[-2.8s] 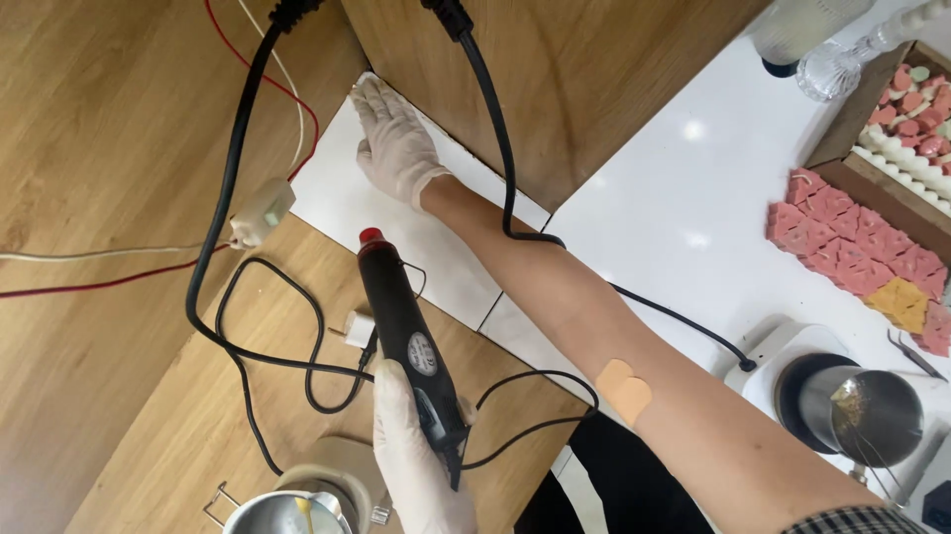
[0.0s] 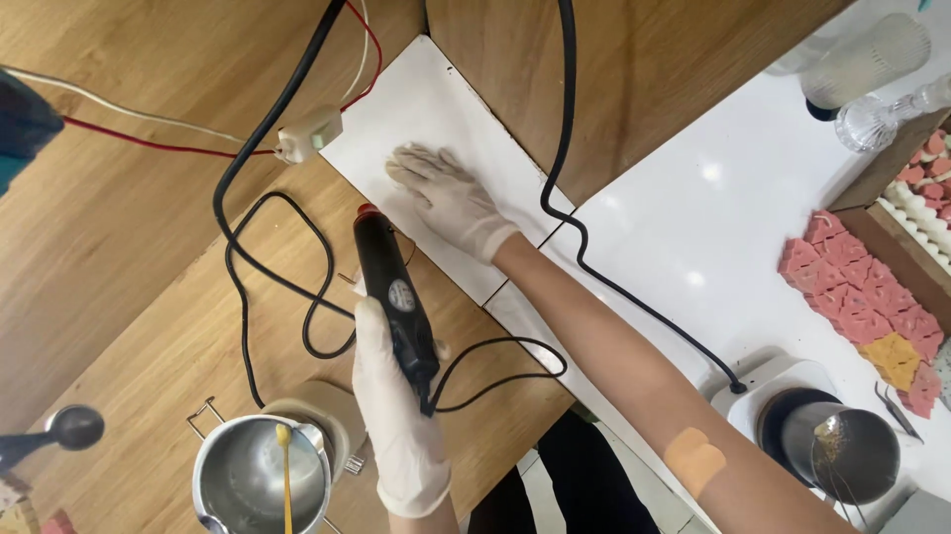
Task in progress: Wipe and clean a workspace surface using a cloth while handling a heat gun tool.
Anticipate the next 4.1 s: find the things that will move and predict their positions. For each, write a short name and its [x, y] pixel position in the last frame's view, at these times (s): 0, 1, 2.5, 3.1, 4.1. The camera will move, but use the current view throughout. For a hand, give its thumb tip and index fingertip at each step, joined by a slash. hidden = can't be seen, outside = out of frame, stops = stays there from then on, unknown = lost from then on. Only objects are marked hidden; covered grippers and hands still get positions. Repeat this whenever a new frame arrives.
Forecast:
black heat gun with red nozzle: [397, 301] [407, 267] [432, 226] [379, 229] [365, 295]
crumpled white wiping cloth: [401, 160] [441, 193] hidden [430, 185] [403, 200]
left hand: [360, 310]/[393, 293] [376, 262]/[405, 277] [402, 216]/[425, 245] [349, 227]/[386, 240] [327, 307]/[372, 325]
right hand: [421, 194]/[388, 167] [456, 227]/[431, 193] [454, 236]/[438, 203] [440, 220]/[418, 181] [415, 240]/[394, 199]

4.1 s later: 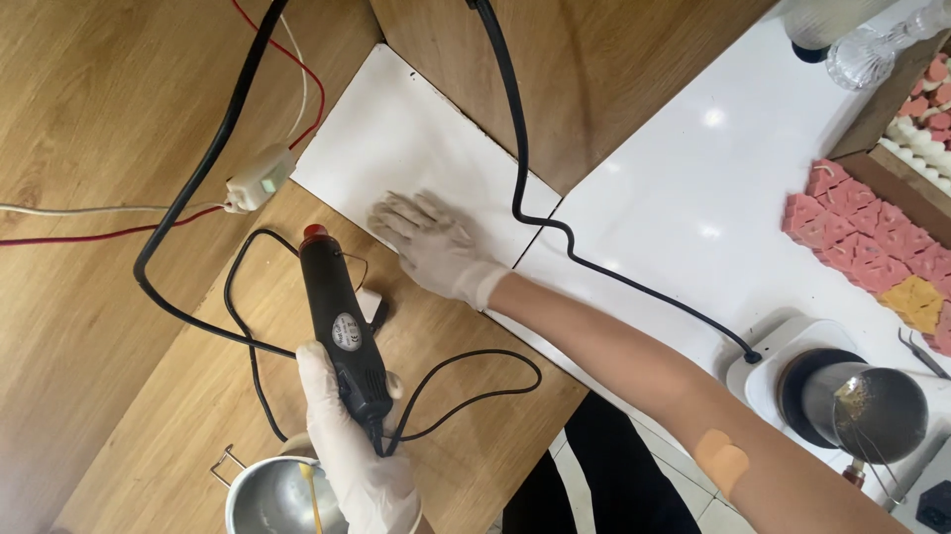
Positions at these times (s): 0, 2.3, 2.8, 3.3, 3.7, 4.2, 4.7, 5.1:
black heat gun with red nozzle: [343, 329] hidden hidden [445, 418] [445, 503] outside outside outside
crumpled white wiping cloth: [380, 217] [361, 152] [530, 179] [550, 217] [496, 471] [576, 470] [668, 469] [723, 460]
right hand: [399, 255]/[371, 217] [378, 199]/[353, 163] [511, 233]/[516, 198] [538, 234]/[535, 218] [507, 465]/[489, 464] outside [697, 480]/[652, 442] [757, 476]/[719, 418]

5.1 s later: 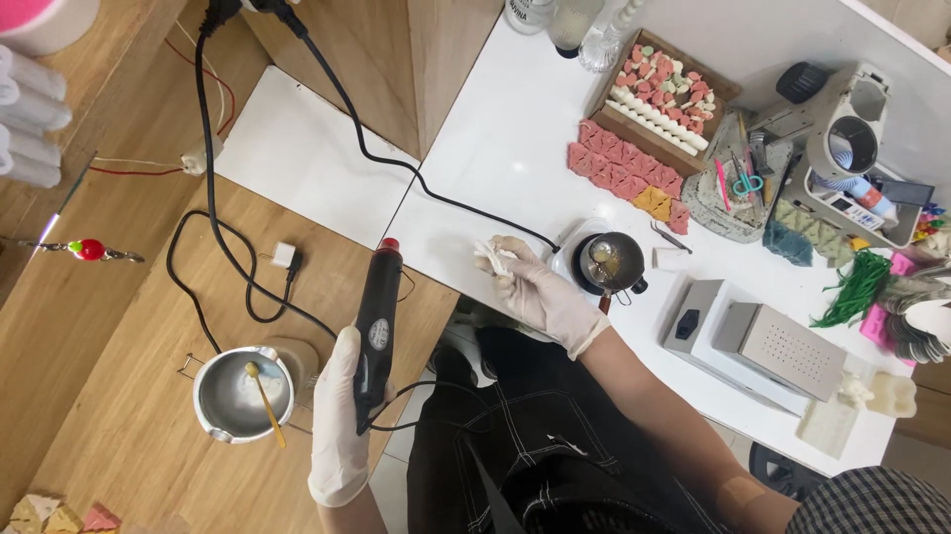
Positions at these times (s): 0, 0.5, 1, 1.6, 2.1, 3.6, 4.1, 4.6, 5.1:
black heat gun with red nozzle: [376, 329] [377, 309] [431, 310] [425, 297] [469, 190] [499, 242] [484, 276] [453, 306] [451, 313]
crumpled white wiping cloth: [495, 258] [579, 231] [664, 249] [688, 233] [690, 214] [703, 272] hidden hidden hidden
left hand: [347, 333]/[379, 347] [356, 298]/[376, 321] [417, 293]/[422, 325] [403, 287]/[416, 318] [439, 178]/[464, 208] [501, 213]/[489, 247] [479, 248]/[476, 277] [441, 280]/[442, 309] [438, 291]/[442, 321]
right hand: [509, 259]/[493, 237] [587, 233]/[573, 229] [673, 245]/[672, 236] [693, 235]/[698, 213] [696, 210]/[700, 191] [724, 258]/[710, 261] [653, 300]/[651, 303] [635, 272]/[625, 281] [631, 272]/[620, 282]

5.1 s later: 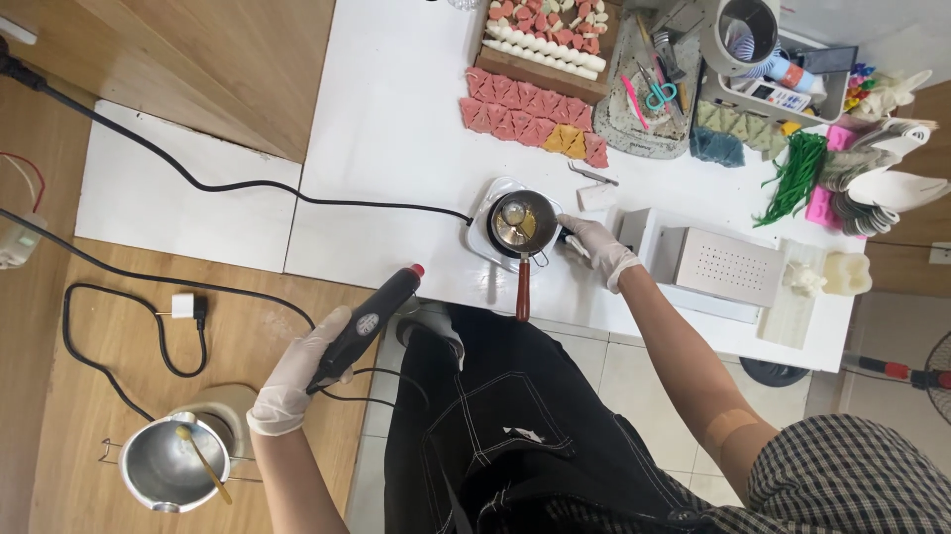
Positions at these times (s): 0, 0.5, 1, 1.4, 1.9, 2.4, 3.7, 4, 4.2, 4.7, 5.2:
black heat gun with red nozzle: [366, 325] [358, 342] [343, 360] [343, 354] [350, 352] [372, 358] [509, 103] [527, 101] [517, 124] [488, 137] [484, 172]
crumpled white wiping cloth: hidden hidden hidden hidden [506, 167] [555, 318] hidden hidden hidden hidden hidden
white hot plate with small wooden-handled pot: [514, 225] [468, 198] [399, 157] [360, 145] [345, 152] stops
left hand: [342, 308]/[360, 335] [331, 330]/[351, 361] [312, 353]/[341, 378] [313, 347]/[344, 374] [323, 343]/[344, 371] [346, 347]/[361, 372] [243, 369]/[267, 328] [343, 376]/[298, 304] [376, 330]/[269, 297] [353, 333]/[209, 365] [331, 348]/[200, 384]
right hand: [560, 215]/[554, 228] [516, 196]/[509, 202] [451, 139]/[442, 148] [410, 113]/[404, 124] [504, 186]/[503, 167] [549, 319]/[551, 309] [491, 135]/[500, 92] [511, 132]/[517, 90] [511, 152]/[508, 104] [490, 175]/[480, 132] [490, 197]/[477, 154]

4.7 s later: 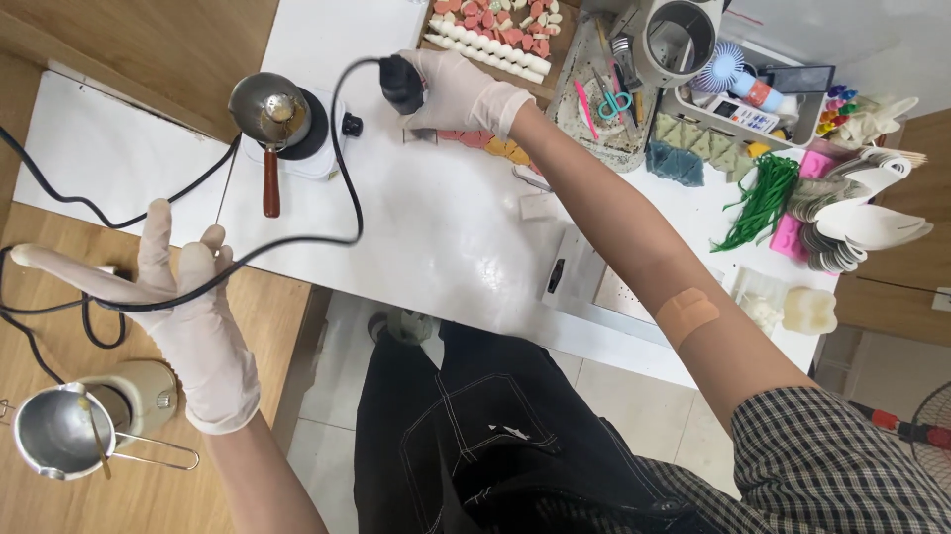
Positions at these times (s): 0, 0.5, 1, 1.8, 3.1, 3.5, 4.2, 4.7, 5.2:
black heat gun with red nozzle: [403, 86] [402, 124] [419, 110] [370, 35] [367, 19] [359, 35] [290, 34] [359, 65] [388, 86]
crumpled white wiping cloth: hidden hidden hidden hidden [456, 138] [426, 242] [400, 234] [404, 243] [403, 244]
left hand: [215, 256]/[42, 265] [182, 264]/[29, 283] [246, 180]/[150, 130] [365, 11]/outside [375, 32]/outside [365, 46]/[348, 1] [303, 48]/[279, 4] [371, 66]/[349, 29] [401, 92]/[382, 50]
right hand: [404, 125]/[396, 81] [406, 150]/[397, 107] [412, 136]/[414, 102] [484, 130]/[505, 80] [453, 167]/[454, 136] [426, 259]/[424, 230] [405, 252]/[397, 226] [409, 261]/[400, 234] [413, 262]/[402, 237]

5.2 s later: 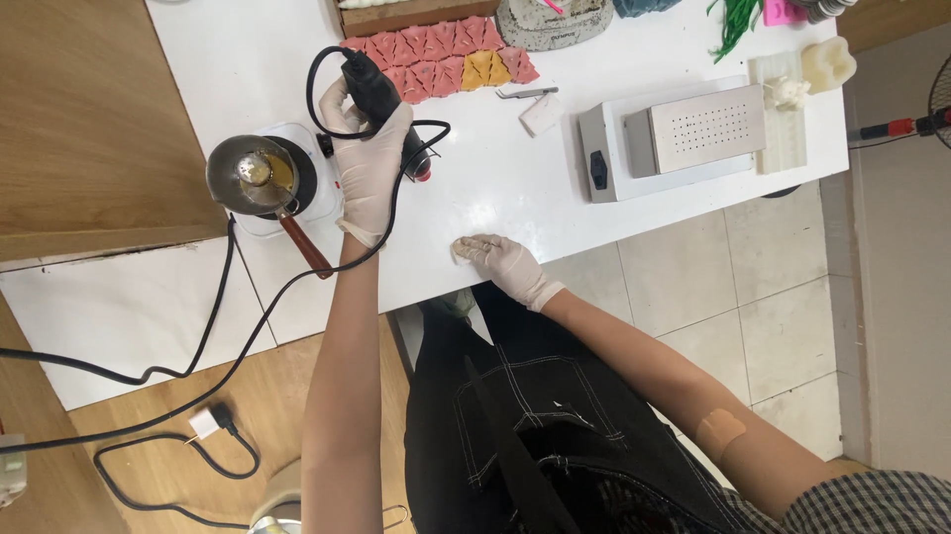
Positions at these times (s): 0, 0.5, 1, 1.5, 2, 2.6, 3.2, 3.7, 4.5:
black heat gun with red nozzle: [386, 113] [417, 137] [439, 159] [466, 203] [460, 212] [445, 220] [431, 226] [438, 232] [410, 234]
crumpled white wiping cloth: [462, 249] [545, 208] [548, 213] [545, 221] [544, 222] [544, 226] stops
left hand: [405, 112]/[358, 76] [433, 137]/[391, 103] [457, 158]/[418, 123] [482, 204]/[448, 167] [477, 214]/[446, 176] [459, 219]/[429, 182] [446, 228]/[417, 190] [455, 233]/[426, 196] [430, 238]/[396, 197]
right hand: [481, 260]/[458, 243] [550, 214]/[548, 197] [553, 217]/[551, 201] [551, 225]/[549, 209] [551, 227]/[548, 210] [547, 229]/[545, 214] stops

